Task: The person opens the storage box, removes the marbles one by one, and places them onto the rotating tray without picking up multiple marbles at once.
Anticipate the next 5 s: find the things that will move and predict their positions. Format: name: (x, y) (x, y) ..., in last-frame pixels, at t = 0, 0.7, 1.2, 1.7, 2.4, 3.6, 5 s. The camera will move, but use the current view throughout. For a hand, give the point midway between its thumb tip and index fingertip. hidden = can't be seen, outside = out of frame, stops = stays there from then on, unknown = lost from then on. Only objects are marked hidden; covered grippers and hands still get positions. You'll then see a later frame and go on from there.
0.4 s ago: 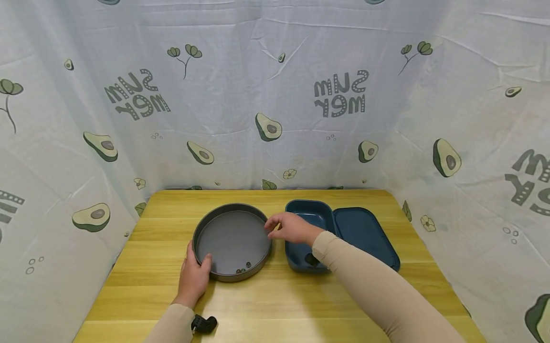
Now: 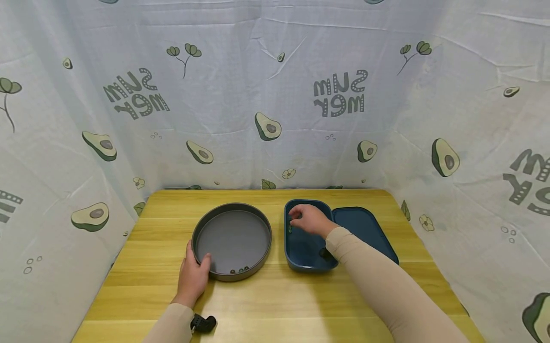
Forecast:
green glass marble: (290, 230) (290, 230) (290, 230) (289, 234) (290, 236) (290, 235) (270, 227)
right hand: (299, 221) (305, 235) (301, 237) (300, 240) (300, 241) (300, 239) (279, 232)

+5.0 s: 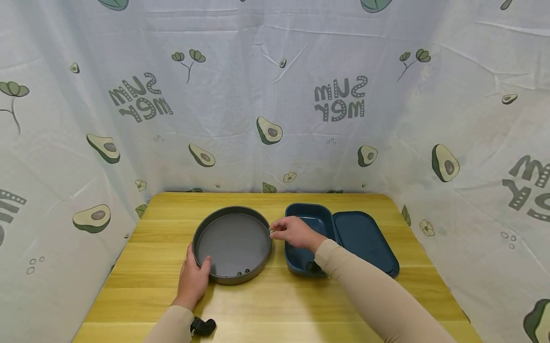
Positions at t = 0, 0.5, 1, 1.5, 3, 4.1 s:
green glass marble: (271, 230) (255, 239) (251, 242) (238, 271) stops
right hand: (280, 235) (264, 244) (260, 247) (267, 240) (310, 269) (302, 243)

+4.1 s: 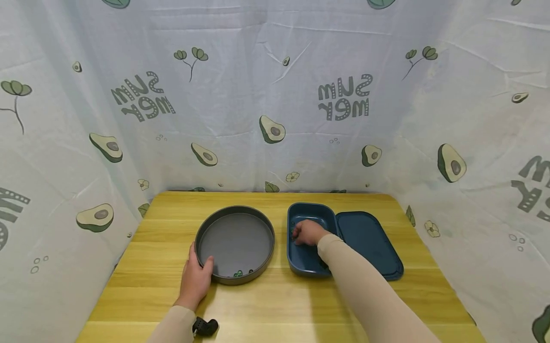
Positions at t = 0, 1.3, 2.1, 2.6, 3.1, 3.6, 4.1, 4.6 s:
green glass marble: (294, 237) (293, 238) (293, 238) (293, 238) (293, 238) (292, 235) (290, 226) (270, 229)
right hand: (305, 244) (303, 244) (303, 244) (303, 243) (303, 244) (303, 240) (299, 230) (280, 235)

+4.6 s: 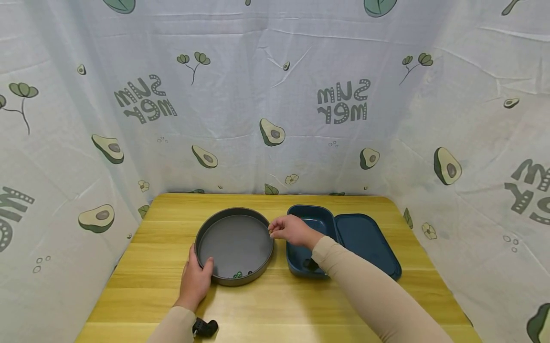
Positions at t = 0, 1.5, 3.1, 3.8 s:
green glass marble: (270, 231) (223, 267) hidden hidden
right hand: (280, 236) (296, 238) (324, 272) (312, 261)

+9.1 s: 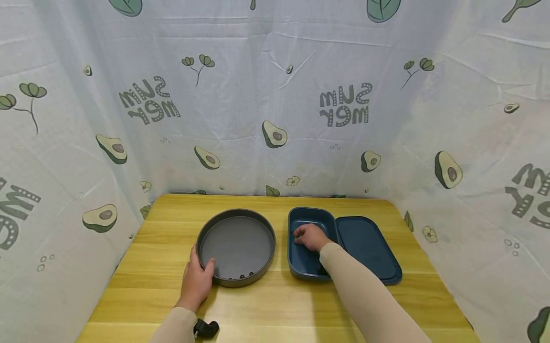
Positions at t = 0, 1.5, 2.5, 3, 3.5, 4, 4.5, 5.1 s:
small glass marble: (296, 237) (275, 232) (263, 239) (247, 268) stops
right hand: (305, 242) (283, 235) (270, 242) (287, 229) (304, 231) (304, 236) stops

